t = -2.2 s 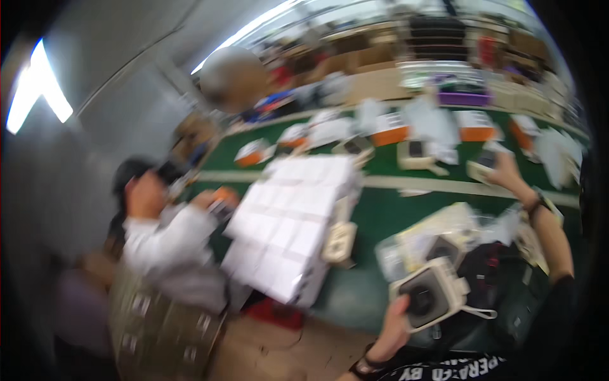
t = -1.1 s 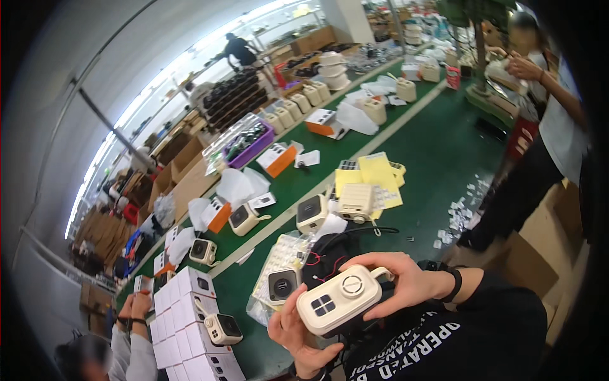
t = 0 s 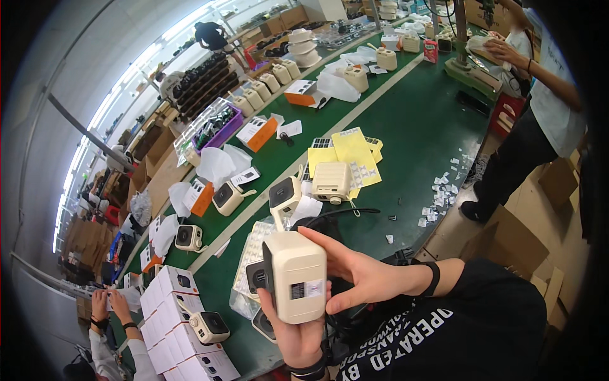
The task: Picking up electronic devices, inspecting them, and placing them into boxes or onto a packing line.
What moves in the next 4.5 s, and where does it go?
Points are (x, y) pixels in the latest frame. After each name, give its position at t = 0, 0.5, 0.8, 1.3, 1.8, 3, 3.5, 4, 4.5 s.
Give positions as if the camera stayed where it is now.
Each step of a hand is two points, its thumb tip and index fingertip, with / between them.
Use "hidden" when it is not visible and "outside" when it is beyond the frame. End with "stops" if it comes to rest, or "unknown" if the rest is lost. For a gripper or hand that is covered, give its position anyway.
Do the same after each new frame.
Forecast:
cream portable speaker: (295, 276) (295, 270) (294, 288) (312, 286) (373, 135) (425, 106) stops
cream portable speaker: (227, 197) (227, 197) (227, 197) (227, 197) (227, 197) (245, 164) (242, 170) (298, 313) (278, 287)
white instruction leaflet: (245, 176) (245, 176) (245, 176) (245, 176) (245, 176) hidden hidden (298, 251) (381, 301)
left hand: (254, 291)/(290, 262) (266, 308)/(261, 267) (264, 316)/(272, 279) (306, 311)/(287, 277) (315, 307)/(291, 265) (279, 339)/(272, 311) (246, 330)/(245, 310) (322, 332)/(280, 309) (249, 302)/(270, 275)
right hand: (327, 308)/(302, 231) (319, 300)/(305, 241) (330, 328)/(305, 287) (307, 234)/(298, 249) (385, 134)/(386, 122) (241, 184)/(250, 152) (253, 186)/(239, 152) (334, 303)/(316, 322) (363, 251)/(368, 194)

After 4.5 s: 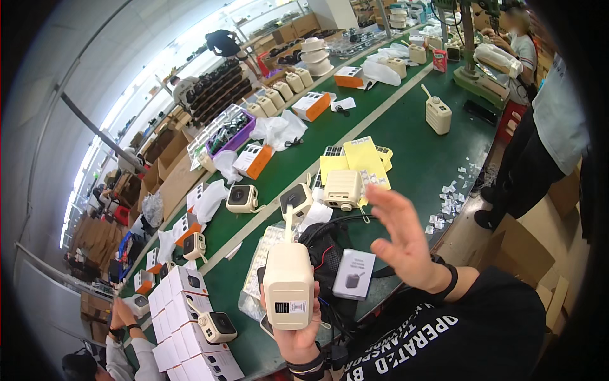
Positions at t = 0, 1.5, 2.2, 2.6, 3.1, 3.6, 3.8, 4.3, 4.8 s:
cream portable speaker: (289, 285) (315, 290) (394, 149) (439, 131) (443, 135) stops
cream portable speaker: (242, 198) (242, 198) (242, 198) (242, 198) (242, 198) (276, 160) (269, 161) (252, 308) (327, 269)
white instruction leaflet: (354, 273) (354, 273) (354, 273) (388, 270) (339, 213) (327, 114) stops
left hand: (261, 297)/(283, 271) (301, 307)/(292, 276) (377, 300)/(371, 267) (385, 294)/(390, 267) (355, 282)/(306, 258) (290, 296)/(257, 281) (278, 310)/(246, 297) (284, 323)/(248, 296) (334, 305)/(285, 264)
right hand: (374, 245)/(379, 192) (326, 275)/(306, 246) (410, 138)/(414, 136) (436, 140)/(451, 121) (345, 201)/(350, 202) (276, 176)/(285, 148) (271, 179)/(275, 153) (305, 279)/(267, 282) (356, 297)/(343, 226)

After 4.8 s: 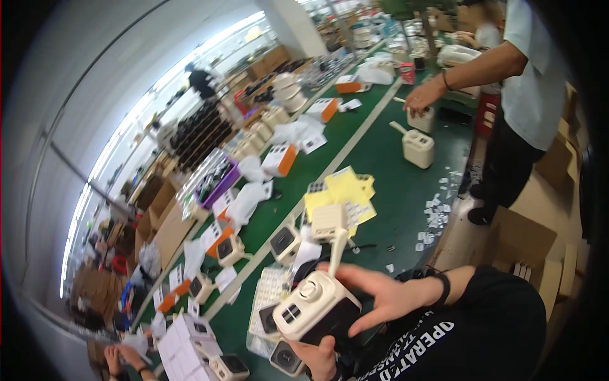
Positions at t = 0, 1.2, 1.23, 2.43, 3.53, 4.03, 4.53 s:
cream portable speaker: (317, 309) (319, 280) (318, 280) (323, 293) (311, 285) (299, 302) (309, 304)
left hand: (330, 339)/(280, 310) (280, 296)/(287, 275) (278, 296)/(287, 275) (287, 327)/(294, 289) (294, 317)/(302, 285) (284, 318)/(269, 285) (295, 317)/(278, 288)
right hand: (347, 329)/(322, 269) (348, 272)/(323, 252) (344, 281)/(324, 250) (349, 302)/(320, 252) (324, 318)/(326, 256) (330, 330)/(317, 282) (336, 293)/(317, 284)

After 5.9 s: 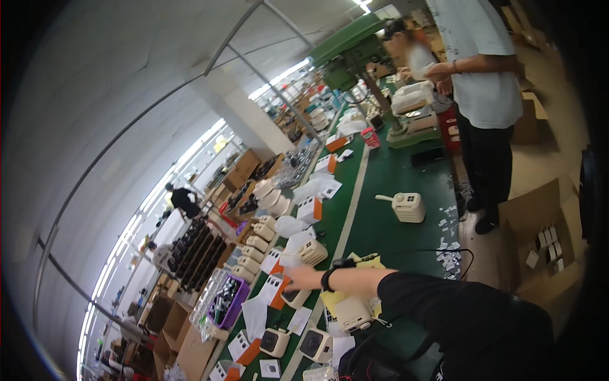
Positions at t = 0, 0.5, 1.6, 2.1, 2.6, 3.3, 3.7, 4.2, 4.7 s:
cream portable speaker: (295, 295) (292, 285) hidden (384, 357) (372, 375) (361, 358) (366, 373) (374, 371) (376, 373)
left hand: (326, 358)/(298, 339) (337, 319)/(320, 294) (453, 123)/(446, 117) (355, 377)/(352, 357) outside/(339, 377) outside/(344, 364) outside/(352, 378) outside/(361, 369) outside/(374, 363)
right hand: (286, 290)/(288, 275) (284, 292)/(293, 285) (444, 285)/(408, 256) (407, 336)/(377, 320) (398, 349)/(371, 347) (384, 376)/(359, 332) (391, 369)/(366, 335) (379, 336)/(365, 348) (386, 350)/(367, 349)

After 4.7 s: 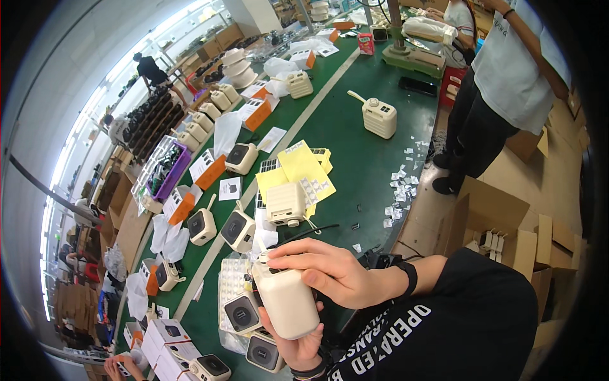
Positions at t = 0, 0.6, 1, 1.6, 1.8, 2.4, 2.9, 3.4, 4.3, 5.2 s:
cream portable speaker: (285, 298) (283, 297) outside outside outside outside stops
cream portable speaker: (241, 157) (241, 157) (241, 157) (241, 150) (243, 142) (221, 315) (265, 339) (255, 319) (266, 299) (174, 330)
left hand: (256, 312)/(288, 282) (265, 330)/(258, 290) outside outside outside (262, 367)/(206, 357) (233, 356)/(229, 324) (226, 333)/(238, 304) (249, 315)/(233, 302) (188, 329)/(173, 335)
right hand: (303, 277)/(279, 265) (312, 289)/(282, 270) (232, 191)/(227, 175) (242, 148)/(257, 132) (249, 158)/(258, 127) (282, 294)/(236, 304) (320, 326)/(268, 308) (300, 337)/(258, 274) (293, 324)/(273, 271) (337, 282)/(314, 247)

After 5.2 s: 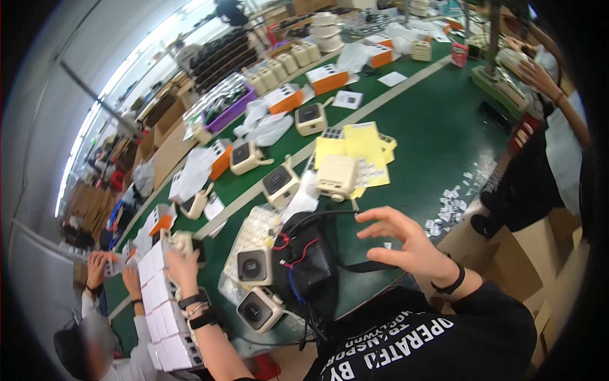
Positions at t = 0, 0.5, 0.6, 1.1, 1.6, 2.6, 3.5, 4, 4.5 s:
cream portable speaker: (183, 248) (191, 269) stops
cream portable speaker: (310, 118) (324, 105) (321, 106) (296, 117) (340, 258) (339, 260) (360, 258) (364, 253) (342, 251)
left hand: (196, 252)/(180, 253) (193, 269)/(166, 267) (190, 269)/(160, 268) (208, 267)/(181, 251) (309, 289)/(274, 241) (340, 297)/(267, 263) (317, 275)/(302, 238) (330, 276)/(307, 237) (277, 252)/(320, 234)
right hand: (372, 255)/(365, 213) (328, 125)/(331, 94) (326, 125)/(328, 92) (314, 143)/(292, 99) (366, 280)/(365, 237) (367, 266)/(382, 264) (366, 270)/(366, 261) (364, 260)/(364, 234) (365, 202)/(333, 209)

